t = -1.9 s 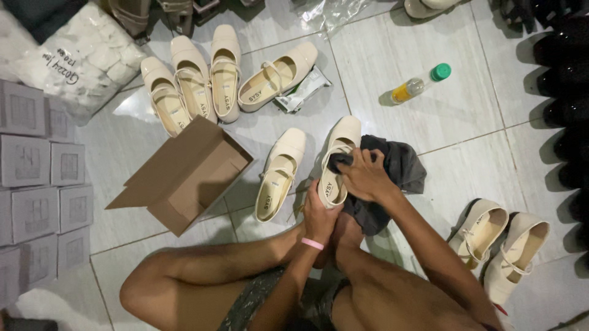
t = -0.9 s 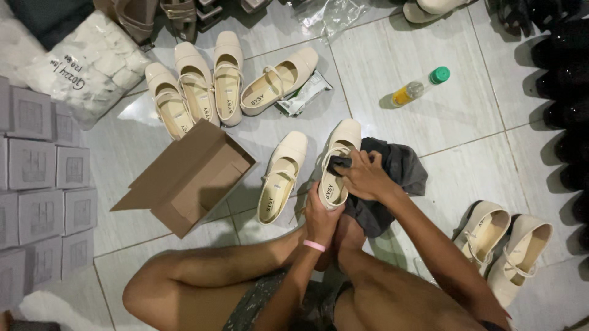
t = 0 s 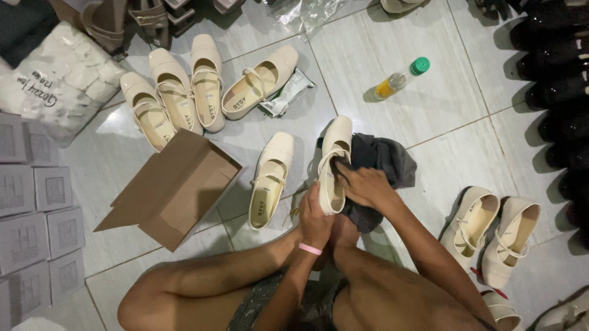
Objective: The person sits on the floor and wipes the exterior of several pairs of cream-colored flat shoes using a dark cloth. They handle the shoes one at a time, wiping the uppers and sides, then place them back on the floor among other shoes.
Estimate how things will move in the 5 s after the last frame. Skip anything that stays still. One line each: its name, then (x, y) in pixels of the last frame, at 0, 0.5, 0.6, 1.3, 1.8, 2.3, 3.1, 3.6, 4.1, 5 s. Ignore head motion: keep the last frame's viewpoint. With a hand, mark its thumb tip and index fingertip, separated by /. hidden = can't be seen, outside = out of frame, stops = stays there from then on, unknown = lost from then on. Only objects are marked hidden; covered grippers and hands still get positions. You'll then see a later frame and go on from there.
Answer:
cream flat shoe with strap: (335, 164) (335, 163) (335, 165) (321, 164) (329, 163) (331, 165) (337, 159) (309, 118) stops
clear bottle with green cap: (399, 81) (399, 81) (399, 81) (399, 81) (399, 81) (399, 81) (399, 81) (396, 78) (414, 80) (399, 89)
left hand: (331, 203)/(317, 182) (331, 202)/(316, 182) (331, 202)/(316, 182) (334, 200)/(309, 179) (336, 201)/(314, 179) (331, 201)/(316, 179) (339, 194)/(318, 171) (329, 170)/(300, 146) (275, 208)/(248, 195) (284, 220)/(264, 200)
right hand: (341, 176)/(341, 163) (344, 184)/(339, 166) (345, 188)/(338, 174) (343, 176)/(337, 161) (349, 177)/(340, 166) (344, 200)/(338, 192) (404, 147)/(401, 146) (397, 77)/(420, 66) (435, 73)/(474, 77) (404, 90)/(428, 86)

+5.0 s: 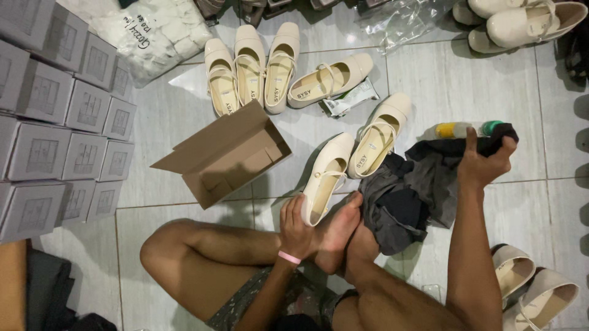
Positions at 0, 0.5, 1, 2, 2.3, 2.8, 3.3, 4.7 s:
cream flat shoe with strap: (327, 178) (326, 176) (323, 175) (328, 180) (327, 184) (318, 191) (333, 184) (360, 211)
dark cloth: (414, 190) (413, 189) (407, 192) (409, 192) (413, 194) (409, 198) (407, 199) (432, 204)
left hand: (314, 221)/(302, 196) (320, 216)/(301, 192) (324, 214)/(294, 190) (323, 223)/(313, 206) (320, 224)/(310, 201) (295, 227)/(286, 200) (306, 226)/(299, 198) (328, 255)/(305, 215)
right hand: (471, 132)/(499, 135) (368, 201)/(368, 190) (329, 190)/(327, 175) (341, 202)/(331, 189) (348, 201)/(346, 187) (416, 212)/(420, 195) (414, 212)/(418, 193) (419, 222)/(461, 205)

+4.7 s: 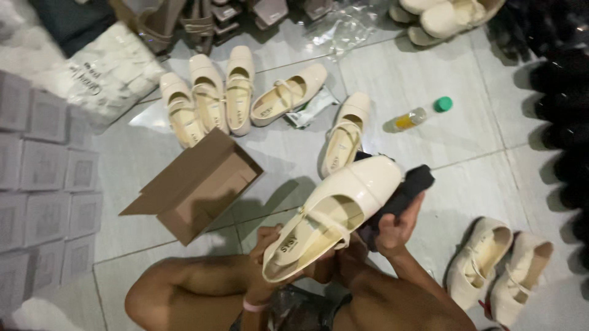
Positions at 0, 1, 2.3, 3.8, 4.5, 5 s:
cream flat shoe with strap: (346, 134) (346, 134) (346, 134) (358, 122) (332, 175) (349, 182)
cream flat shoe with strap: (331, 217) (336, 230) (296, 192) (285, 203) stops
dark cloth: (398, 198) (392, 191) (371, 198) (388, 197) stops
left hand: (308, 266)/(279, 231) (311, 284)/(318, 284) (302, 228)/(280, 213) (344, 183)/(343, 166) (332, 221)/(311, 200) (341, 252)/(316, 231)
right hand: (388, 217)/(423, 193) (363, 208)/(369, 194) (296, 203)/(302, 193) (342, 153)/(343, 139) (418, 191)/(415, 193) (355, 245)/(361, 237)

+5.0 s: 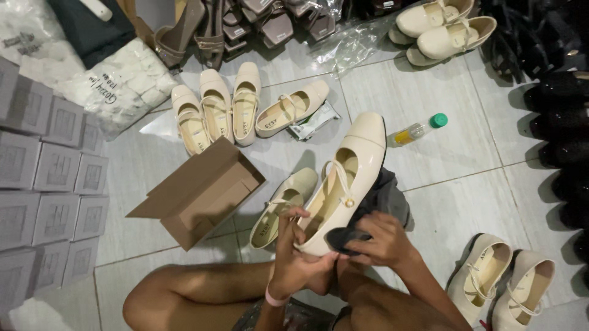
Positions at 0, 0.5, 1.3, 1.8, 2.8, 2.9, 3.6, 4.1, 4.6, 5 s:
cream flat shoe with strap: (343, 184) (333, 185) (351, 188) (360, 218) (345, 200) (344, 200) (324, 187) (323, 188) (324, 178) (331, 208)
dark cloth: (379, 204) (363, 193) (378, 200) (392, 205) (390, 201) (388, 201) (386, 203) (377, 206) (356, 202) (359, 218)
clear bottle with green cap: (419, 130) (419, 130) (419, 130) (419, 130) (414, 135) (413, 135) (449, 153) (413, 148) stops
left hand: (335, 254)/(311, 233) (345, 248)/(320, 215) (347, 256)/(349, 254) (363, 255)/(345, 198) (306, 218)/(324, 183) (301, 217)/(322, 183) (297, 226)/(301, 180) (277, 206)/(308, 175) (292, 215)/(305, 171) (301, 228)/(315, 190)
right hand: (349, 249)/(355, 241) (351, 222)/(355, 205) (365, 216)/(390, 181) (359, 225)/(357, 212) (418, 129)/(438, 125) (415, 129)/(440, 126) (473, 155)/(459, 154) (424, 145)/(445, 142) (354, 259)/(349, 245) (363, 238)/(366, 225)

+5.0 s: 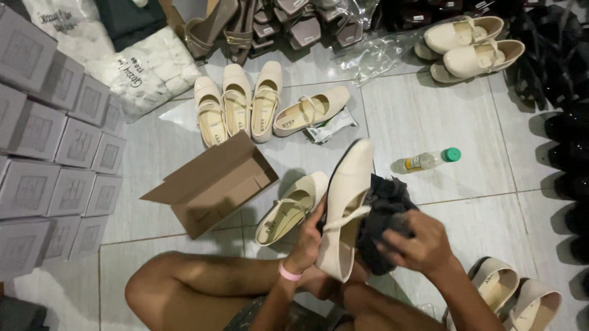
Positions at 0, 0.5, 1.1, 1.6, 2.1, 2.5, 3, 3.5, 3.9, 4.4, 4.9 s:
cream flat shoe with strap: (345, 210) (349, 221) (337, 233) (329, 229) (264, 234) (295, 220) (315, 194) (314, 175) (279, 205) (285, 206) (289, 207)
cream flat shoe with strap: (291, 209) (291, 209) (291, 209) (291, 209) (291, 209) (291, 209) (291, 209) (296, 237) (295, 228) (288, 234) (290, 229)
dark cloth: (387, 216) (402, 224) (406, 204) (387, 217) (366, 216) (354, 238) stops
left hand: (315, 227)/(330, 191) (348, 256)/(339, 205) (309, 244)/(350, 239) (312, 247)/(332, 218) (267, 265)/(247, 221) (287, 259)/(280, 209) (307, 233)/(289, 203) (270, 247)/(273, 237) (266, 238)/(247, 225) (273, 252)/(252, 206) (273, 251)/(255, 216)
right hand: (375, 243)/(380, 230) (374, 194)/(389, 179) (369, 208)/(379, 199) (354, 214)/(356, 204) (370, 195)/(381, 176) (336, 221)/(323, 197) (335, 229)/(331, 203) (347, 196)/(341, 160) (315, 207)/(298, 187) (332, 234)/(302, 187) (337, 219)/(309, 182)

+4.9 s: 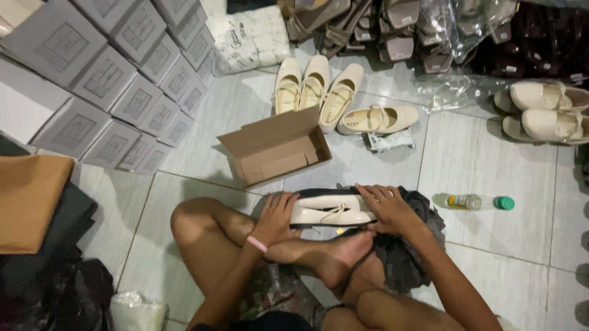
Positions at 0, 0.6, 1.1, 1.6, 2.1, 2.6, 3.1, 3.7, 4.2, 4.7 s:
cream flat shoe with strap: (329, 200) (325, 182) (323, 179) (328, 182) (322, 180) (326, 184) (289, 141) (279, 132) (281, 135) (280, 142)
cream flat shoe with strap: (331, 216) (326, 213) (328, 218) (326, 201) (323, 197) (325, 198) (286, 160) (273, 146) (279, 148) (276, 152)
open cardboard shoebox: (277, 147) (277, 147) (277, 147) (277, 147) (277, 147) (277, 147) (277, 147) (277, 147) (280, 133) (278, 139)
left hand: (298, 233)/(296, 194) (301, 234)/(284, 187) (294, 238)/(293, 201) (288, 216)/(276, 171) (287, 208)/(278, 168) (291, 208)/(297, 168) (252, 178)/(245, 135) (246, 167)/(243, 123) (250, 174)/(243, 134) (249, 171)/(244, 139)
right hand: (369, 230)/(359, 185) (365, 199)/(351, 168) (366, 185)/(356, 161) (369, 189)/(361, 166) (358, 215)/(352, 171) (359, 217)/(356, 176) (340, 171)/(331, 129) (314, 157)/(304, 113) (322, 164)/(308, 125) (321, 160)/(314, 123)

